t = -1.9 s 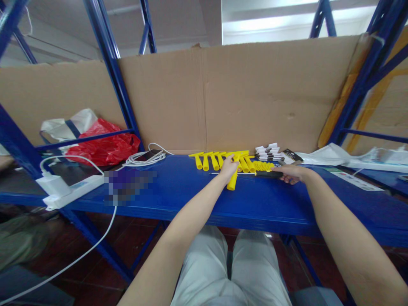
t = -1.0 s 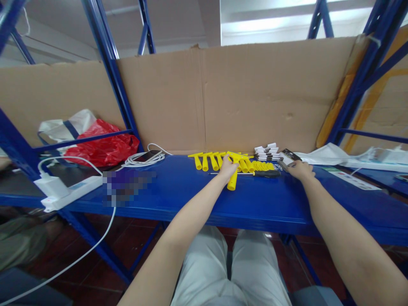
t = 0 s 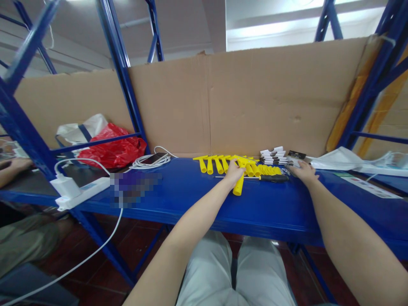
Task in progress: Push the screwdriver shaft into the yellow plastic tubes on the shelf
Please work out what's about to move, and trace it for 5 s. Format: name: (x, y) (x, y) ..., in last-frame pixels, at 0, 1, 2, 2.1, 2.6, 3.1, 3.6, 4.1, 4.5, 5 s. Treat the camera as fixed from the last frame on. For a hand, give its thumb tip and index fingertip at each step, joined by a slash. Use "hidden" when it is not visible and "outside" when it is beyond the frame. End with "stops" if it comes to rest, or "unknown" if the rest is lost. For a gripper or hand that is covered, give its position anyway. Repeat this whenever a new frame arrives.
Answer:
yellow T-shaped scraper handle: (240, 178) (236, 174) (217, 163) (217, 162) (222, 161) (243, 169) (259, 182) (263, 183) (269, 184) (265, 182)
black and white card sleeve: (286, 158) (264, 152) (249, 160) (249, 161) (245, 161) (244, 162) (248, 160) (249, 158) (249, 163) (244, 165)
left hand: (246, 170)/(242, 158) (240, 165)/(238, 158) (211, 158)/(208, 154) (211, 158)/(206, 154) (218, 156)/(220, 151) (233, 151)/(238, 152) (236, 147)/(245, 151) (231, 145)/(244, 150) (246, 159)/(244, 160) (238, 161)/(239, 160)

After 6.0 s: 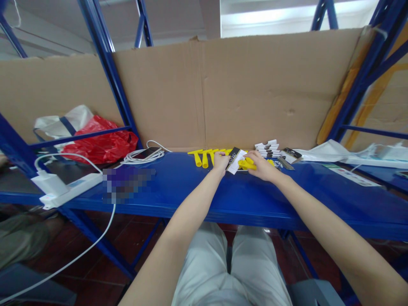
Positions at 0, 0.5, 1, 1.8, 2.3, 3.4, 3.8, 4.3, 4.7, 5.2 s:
yellow T-shaped scraper handle: (251, 167) (249, 164) (251, 165) (323, 152) (350, 168) (360, 176) (356, 175) stops
black and white card sleeve: (235, 160) (236, 157) (239, 153) (329, 134) (335, 155) (328, 161) stops
left hand: (230, 158)/(225, 153) (227, 154)/(223, 149) (227, 151)/(224, 146) (230, 154)/(228, 148) (232, 156)/(231, 150) (241, 163)/(244, 162) (242, 168)/(246, 170) (219, 153)/(222, 153) (198, 158)/(190, 153) (201, 152)/(200, 153)
right hand: (248, 169)/(240, 158) (247, 166)/(237, 164) (250, 164)/(239, 161) (317, 148)/(317, 142) (337, 162)/(335, 161) (333, 167)/(328, 168) (329, 157)/(324, 159) (301, 135)/(294, 133) (283, 153)/(277, 152) (281, 155)/(276, 154)

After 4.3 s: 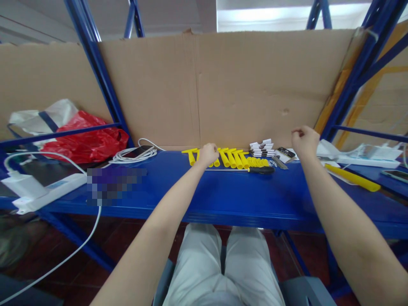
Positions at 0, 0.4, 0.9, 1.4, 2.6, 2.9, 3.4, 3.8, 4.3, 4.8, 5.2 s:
yellow T-shaped scraper handle: (191, 156) (190, 157) (191, 154) (205, 134) (227, 159) (228, 159) (228, 161) (227, 161) (226, 160) (228, 161) (226, 163)
metal scraper blade: hidden hidden hidden hidden (281, 157) (281, 156) (282, 155) (246, 151) (238, 155) stops
left hand: (213, 152)/(216, 152) (192, 157)/(183, 152) (195, 151)/(193, 152) (208, 142)/(208, 140) (229, 162)/(227, 160) (230, 164)/(228, 162) (231, 165)/(229, 163) (228, 164)/(226, 163) (227, 161)/(226, 160) (230, 162)/(230, 158) (230, 163)/(237, 156)
right hand: (294, 135)/(288, 133) (277, 153)/(271, 152) (275, 155)/(270, 153) (274, 156)/(270, 154) (274, 161)/(281, 161) (272, 159)/(285, 161) (282, 158)/(281, 160) (251, 154)/(255, 157) (243, 162)/(247, 164) stops

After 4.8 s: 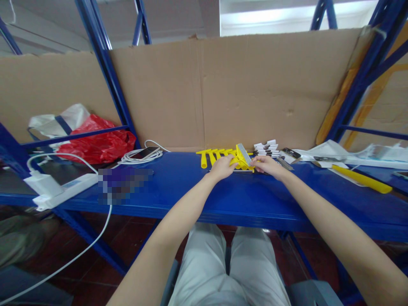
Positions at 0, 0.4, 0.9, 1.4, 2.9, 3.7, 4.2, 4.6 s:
left hand: (235, 163)/(235, 159) (235, 164)/(242, 157) stops
right hand: (247, 163)/(252, 166) (246, 164)/(252, 167) (244, 160)/(251, 164) (242, 162)/(250, 166) (244, 156)/(250, 164) (269, 164)/(275, 165) (275, 170)/(273, 170) (275, 168)/(274, 171)

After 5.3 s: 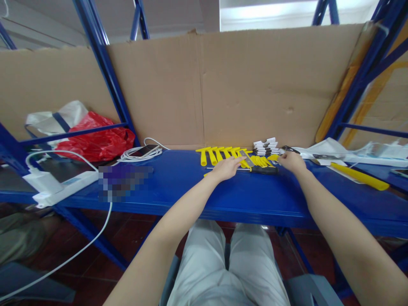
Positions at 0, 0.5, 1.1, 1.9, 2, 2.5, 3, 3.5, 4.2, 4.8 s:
yellow plastic clamp plate: (273, 158) (276, 158) (277, 155) (278, 149) (277, 145) (257, 149) (255, 150) (253, 153) (248, 159) (246, 159)
right hand: (278, 159)/(278, 161) (280, 152)/(279, 152) (278, 156)/(277, 157) (276, 152)/(276, 154) (273, 147)/(274, 150) (252, 150)/(256, 151) (251, 151)/(254, 152) (252, 152)/(255, 154) (246, 156)/(250, 158) (244, 157)/(251, 161)

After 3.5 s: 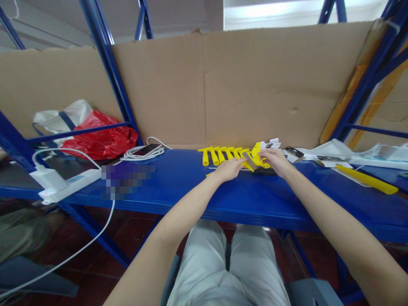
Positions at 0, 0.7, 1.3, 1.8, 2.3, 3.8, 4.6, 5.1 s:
yellow plastic clamp plate: (256, 154) (251, 159) (248, 160) (248, 160) (248, 160) (250, 162) (252, 164) (252, 165)
left hand: (241, 166)/(246, 159) (242, 167)/(242, 156) (242, 166)/(242, 157) (242, 165)/(243, 160) (242, 166)/(243, 164) (243, 167)/(246, 166) stops
right hand: (254, 152)/(258, 155) (249, 156)/(252, 159) (246, 157)/(254, 161) (245, 156)/(254, 161) (249, 156)/(255, 160) (279, 164)/(274, 164) (277, 165)/(277, 168) (250, 155)/(249, 156)

